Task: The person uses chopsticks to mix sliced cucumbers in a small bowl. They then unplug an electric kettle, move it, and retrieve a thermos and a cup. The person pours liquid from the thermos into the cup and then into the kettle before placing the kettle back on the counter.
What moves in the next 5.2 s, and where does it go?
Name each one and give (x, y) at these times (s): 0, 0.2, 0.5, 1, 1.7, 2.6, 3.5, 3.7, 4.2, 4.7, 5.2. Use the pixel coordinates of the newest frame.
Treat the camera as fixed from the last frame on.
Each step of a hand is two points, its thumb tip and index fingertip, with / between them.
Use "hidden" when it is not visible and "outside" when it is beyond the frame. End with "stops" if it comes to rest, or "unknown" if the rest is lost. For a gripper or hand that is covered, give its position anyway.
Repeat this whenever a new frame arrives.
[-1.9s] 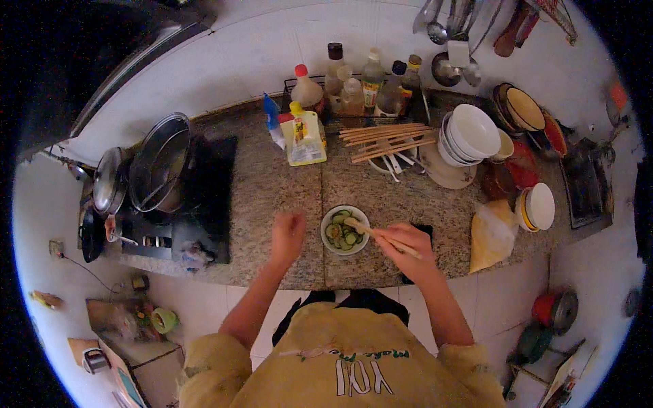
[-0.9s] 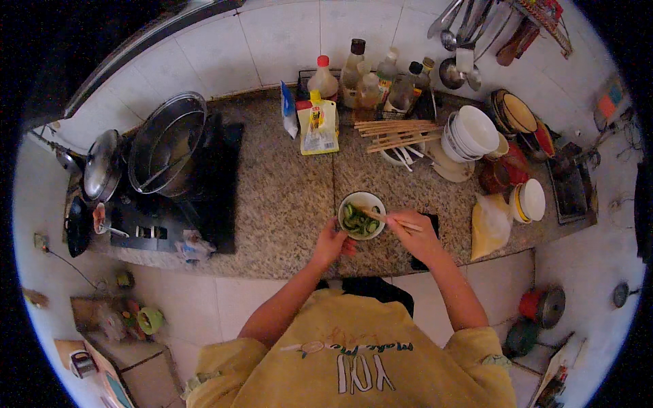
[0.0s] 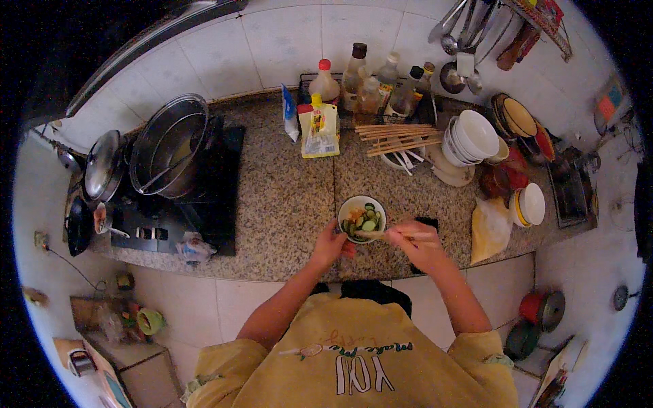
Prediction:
pair of wooden chopsticks: (396, 236) (393, 233) (402, 221) (407, 212) (411, 210) (389, 219) (407, 227) (398, 221) (400, 226) (393, 220) (407, 219)
right hand: (392, 237)/(390, 235) (391, 234)/(388, 230) (400, 218)/(399, 220) (403, 209)/(401, 212) (408, 206)/(407, 207) (387, 221)/(384, 218) (393, 226)/(391, 228) (393, 219)/(390, 223) (394, 226)/(392, 224) (392, 220)/(391, 218) (403, 220)/(400, 218)

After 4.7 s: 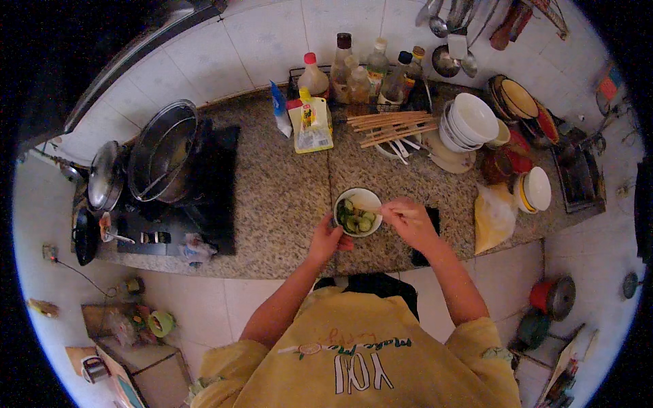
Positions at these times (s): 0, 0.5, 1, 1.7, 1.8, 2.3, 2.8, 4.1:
pair of wooden chopsticks: (388, 211) (401, 209) (373, 222) (384, 224) (379, 224) (382, 208) (408, 207) (406, 212)
right hand: (386, 211)/(385, 208) (397, 210)/(395, 208) (367, 223)/(365, 219) (379, 223)/(378, 220) (376, 224)/(374, 222) (376, 204)/(376, 206) (403, 204)/(400, 207) (396, 210)/(396, 209)

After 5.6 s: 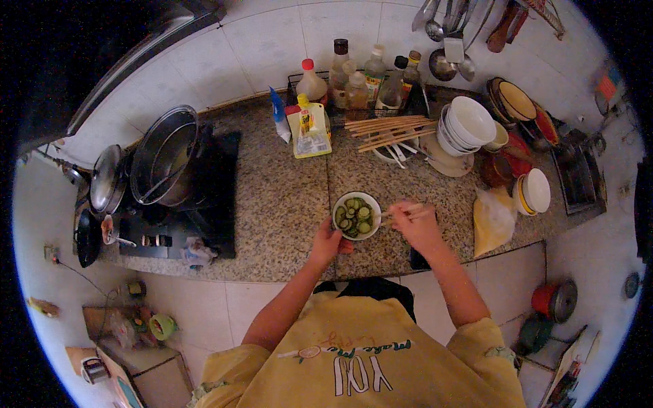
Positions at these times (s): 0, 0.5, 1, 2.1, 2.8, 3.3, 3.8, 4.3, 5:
pair of wooden chopsticks: (402, 215) (390, 215) (371, 213) (402, 209) (398, 197) (374, 223) (392, 214) (406, 205) (381, 213)
right hand: (394, 209)/(391, 214) (384, 213)/(384, 215) (366, 211)/(367, 210) (397, 204)/(398, 206) (392, 190)/(392, 193) (367, 224)/(369, 222) (388, 208)/(384, 210) (396, 201)/(394, 205) (376, 210)/(374, 212)

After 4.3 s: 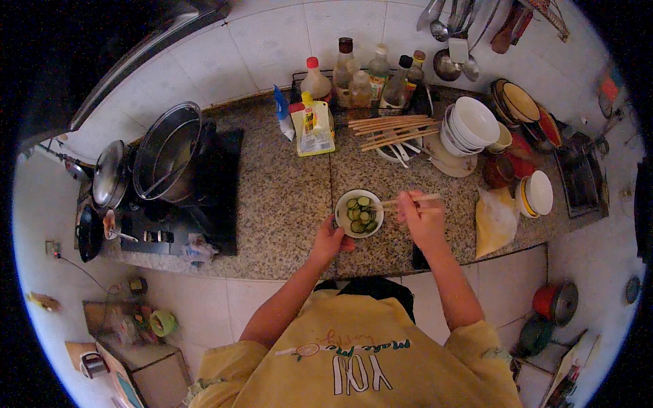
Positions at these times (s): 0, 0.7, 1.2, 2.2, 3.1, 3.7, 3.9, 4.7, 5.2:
pair of wooden chopsticks: (408, 204) (383, 211) (393, 216) (396, 211) (395, 202) (402, 197) (379, 207) (382, 216) (396, 207)
right hand: (399, 199)/(397, 203) (378, 209)/(377, 210) (390, 211)/(388, 213) (391, 204)/(389, 207) (391, 195)/(392, 199) (388, 193)/(388, 198) (376, 200)/(375, 204) (380, 209)/(381, 208) (390, 200)/(389, 203)

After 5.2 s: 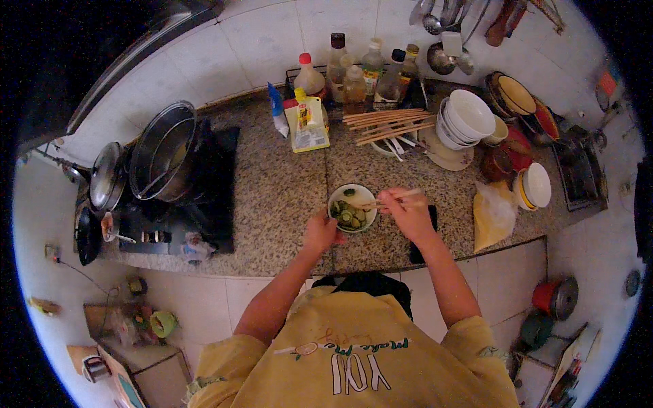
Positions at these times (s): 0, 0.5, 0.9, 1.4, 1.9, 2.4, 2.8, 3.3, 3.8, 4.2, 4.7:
small white bowl of sliced cucumbers: (352, 208) (330, 194) (333, 193) stops
pair of wooden chopsticks: (392, 201) (358, 191) (353, 187) (364, 182) (365, 181) (359, 181) (361, 178) (369, 177) (361, 198) (360, 189) (370, 174)
left hand: (332, 220)/(334, 212) (312, 206)/(317, 201) (314, 207)/(318, 198) stops
right hand: (385, 194)/(384, 197) (351, 190)/(353, 190) (346, 188)/(348, 185) (345, 186)/(347, 184) (358, 176)/(362, 177) (344, 181)/(347, 182) (347, 180)/(349, 181) (362, 177)/(364, 179) (351, 198)/(353, 196) (354, 186)/(356, 186) (356, 174)/(358, 176)

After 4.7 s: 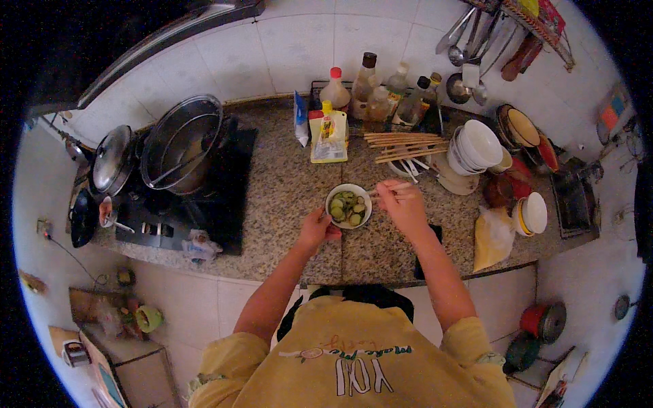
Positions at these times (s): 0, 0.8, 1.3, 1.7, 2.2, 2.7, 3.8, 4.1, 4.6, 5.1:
pair of wooden chopsticks: (390, 192) (394, 193) (378, 207) (390, 202) (393, 191) (371, 211) (381, 192) (374, 208) (382, 200) (392, 186)
right hand: (377, 191)/(378, 192) (387, 187)/(387, 190) (372, 205)/(371, 204) (378, 198)/(378, 200) (381, 188)/(380, 189) (362, 212)/(364, 208) (373, 187)/(374, 189) (368, 204)/(368, 204) (375, 195)/(377, 198) (381, 180)/(380, 186)

